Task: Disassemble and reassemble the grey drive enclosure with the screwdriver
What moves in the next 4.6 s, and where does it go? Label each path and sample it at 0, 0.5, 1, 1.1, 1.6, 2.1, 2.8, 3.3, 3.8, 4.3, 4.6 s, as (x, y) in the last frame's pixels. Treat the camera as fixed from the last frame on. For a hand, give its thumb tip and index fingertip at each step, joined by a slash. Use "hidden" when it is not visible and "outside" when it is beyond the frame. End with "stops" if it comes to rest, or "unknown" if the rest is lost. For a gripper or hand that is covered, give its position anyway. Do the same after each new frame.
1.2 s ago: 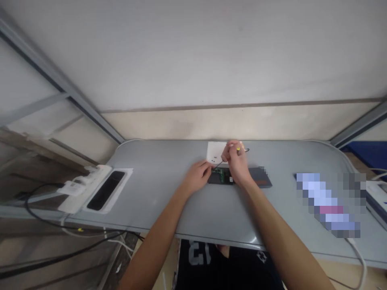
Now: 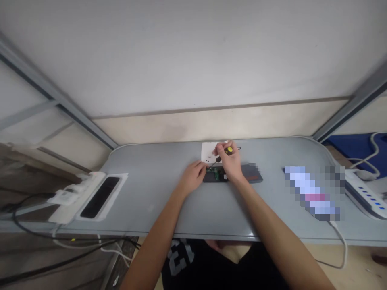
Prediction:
black and yellow screwdriver: (221, 156) (221, 158) (219, 160) (221, 160) (222, 155) (258, 175) (242, 179) (234, 175) (237, 153) (235, 153) (254, 151)
grey enclosure cover: (251, 173) (251, 173) (251, 173) (251, 173) (251, 173) (245, 175) (227, 178) (221, 177) hidden hidden hidden
left hand: (205, 168)/(210, 169) (205, 168)/(209, 170) (205, 168)/(209, 170) (205, 169)/(209, 171) (206, 169)/(210, 170) (208, 183)/(209, 162) (215, 191)/(214, 166) (214, 190)/(214, 168) (211, 175)/(211, 169) (205, 163)/(205, 169) (216, 162)/(217, 160)
right hand: (219, 146)/(224, 150) (216, 147)/(223, 150) (216, 150)/(222, 155) (221, 147)/(221, 154) (220, 148)/(221, 149) (255, 185)/(244, 169) (236, 189)/(228, 175) (226, 181)/(221, 171) (247, 144)/(239, 152) (244, 144)/(237, 152) (267, 139)/(259, 149)

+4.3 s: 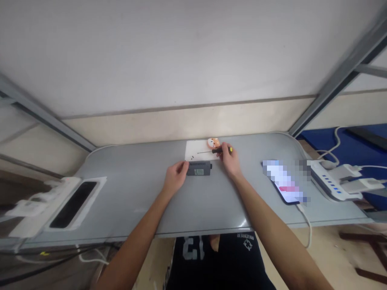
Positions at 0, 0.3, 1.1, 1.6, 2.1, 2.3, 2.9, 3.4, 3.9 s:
black and yellow screwdriver: (216, 151) (233, 149) (228, 155) (228, 154) (228, 154) (228, 152) (211, 154) (214, 151) (222, 151)
grey drive enclosure body: (198, 168) (199, 168) (200, 168) (200, 168) (201, 168) (207, 169) (209, 176) (208, 172) (206, 165)
left hand: (186, 162)/(188, 168) (196, 160)/(198, 158) (202, 167)/(204, 166) (204, 167)/(206, 166) (204, 167)/(206, 168) (208, 170)/(212, 170) (207, 178)/(214, 171) (205, 174)/(206, 170) (196, 165)/(195, 159)
right hand: (224, 142)/(219, 150) (244, 136)/(238, 146) (234, 140)/(234, 149) (234, 140)/(233, 149) (236, 140)/(234, 148) (237, 139)/(233, 148) (214, 146)/(212, 152) (220, 143)/(215, 150) (230, 140)/(227, 148)

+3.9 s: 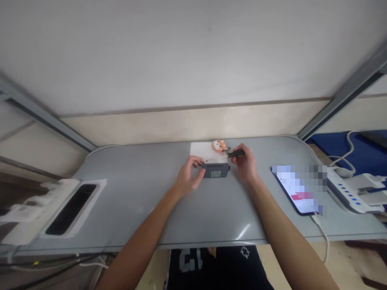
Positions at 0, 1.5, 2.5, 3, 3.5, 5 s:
black and yellow screwdriver: (231, 155) (229, 158) (228, 158) (229, 158) (230, 158) (218, 155)
grey drive enclosure body: (215, 170) (216, 170) (216, 171) (216, 171) (216, 171) (224, 174)
left hand: (204, 169)/(203, 163) (202, 171)/(205, 171) (203, 172)/(207, 170) (204, 172)/(208, 171) (203, 172)/(206, 172) (214, 182)/(213, 181)
right hand: (241, 144)/(237, 152) (236, 146)/(233, 154) (236, 146)/(232, 155) (237, 145)/(233, 155) (238, 145)/(234, 154) (225, 149)/(220, 156)

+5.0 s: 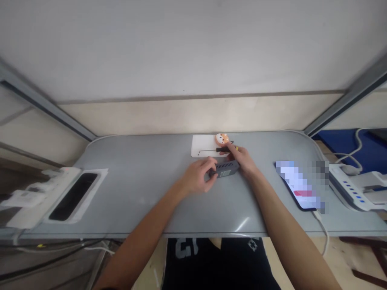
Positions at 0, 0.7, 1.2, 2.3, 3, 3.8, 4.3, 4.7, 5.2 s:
black and yellow screwdriver: (220, 150) (232, 145) (234, 144) (245, 145) (230, 151) stops
grey drive enclosure body: (225, 169) (219, 169) (218, 170) (216, 164) stops
left hand: (215, 177)/(214, 175) (212, 168)/(210, 165) (210, 164)/(211, 165) (209, 164)/(209, 163) (197, 154)/(205, 155) (205, 168)/(204, 160) (204, 166)/(205, 161) (203, 166)/(205, 161) (204, 166)/(203, 158)
right hand: (227, 143)/(221, 151) (244, 138)/(234, 144) (245, 138)/(235, 144) (256, 140)/(252, 143) (239, 144)/(235, 149) (237, 145)/(232, 150) (237, 145)/(233, 150) (240, 144)/(236, 149) (237, 145)/(233, 150)

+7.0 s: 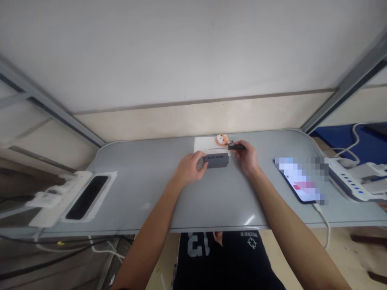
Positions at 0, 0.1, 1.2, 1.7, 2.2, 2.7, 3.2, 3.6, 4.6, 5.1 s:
black and yellow screwdriver: (232, 147) (231, 148) (235, 151) (234, 152) (233, 153) (233, 158) (223, 152) (230, 144) (235, 149) (238, 150)
grey drive enclosure body: (216, 160) (215, 161) (216, 161) (216, 161) (216, 161) (217, 162) (219, 163) (209, 164) stops
right hand: (239, 141)/(236, 145) (240, 141)/(237, 146) (240, 143)/(236, 149) (239, 145)/(235, 151) (238, 145)/(234, 152) (237, 150)/(232, 157) (224, 144)/(225, 153) (235, 137)/(230, 143) (243, 142)/(239, 147) (247, 142)/(245, 147)

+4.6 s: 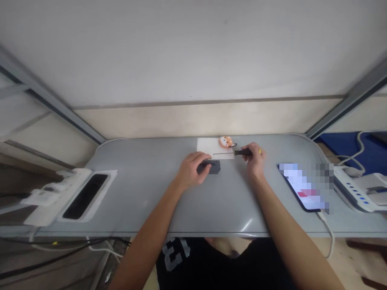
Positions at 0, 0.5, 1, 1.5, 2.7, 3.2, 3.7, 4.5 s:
black and yellow screwdriver: (239, 152) (242, 154) (242, 155) (245, 154) (246, 153) (250, 150) (253, 146) (246, 163)
grey drive enclosure body: (209, 167) (210, 167) (210, 167) (210, 167) (214, 170) (214, 169) (214, 167) (217, 167)
left hand: (209, 165)/(212, 161) (214, 168)/(217, 158) (214, 167)/(217, 162) (214, 167)/(216, 163) (217, 170)/(221, 166) (215, 171)/(220, 163) (208, 169)/(212, 162) (210, 162)/(212, 159)
right hand: (249, 145)/(244, 150) (253, 145)/(250, 150) (252, 145)/(247, 151) (257, 144)/(253, 149) (258, 144)/(256, 148) (261, 141)/(259, 147) (273, 136)/(260, 143) (246, 154)/(242, 164)

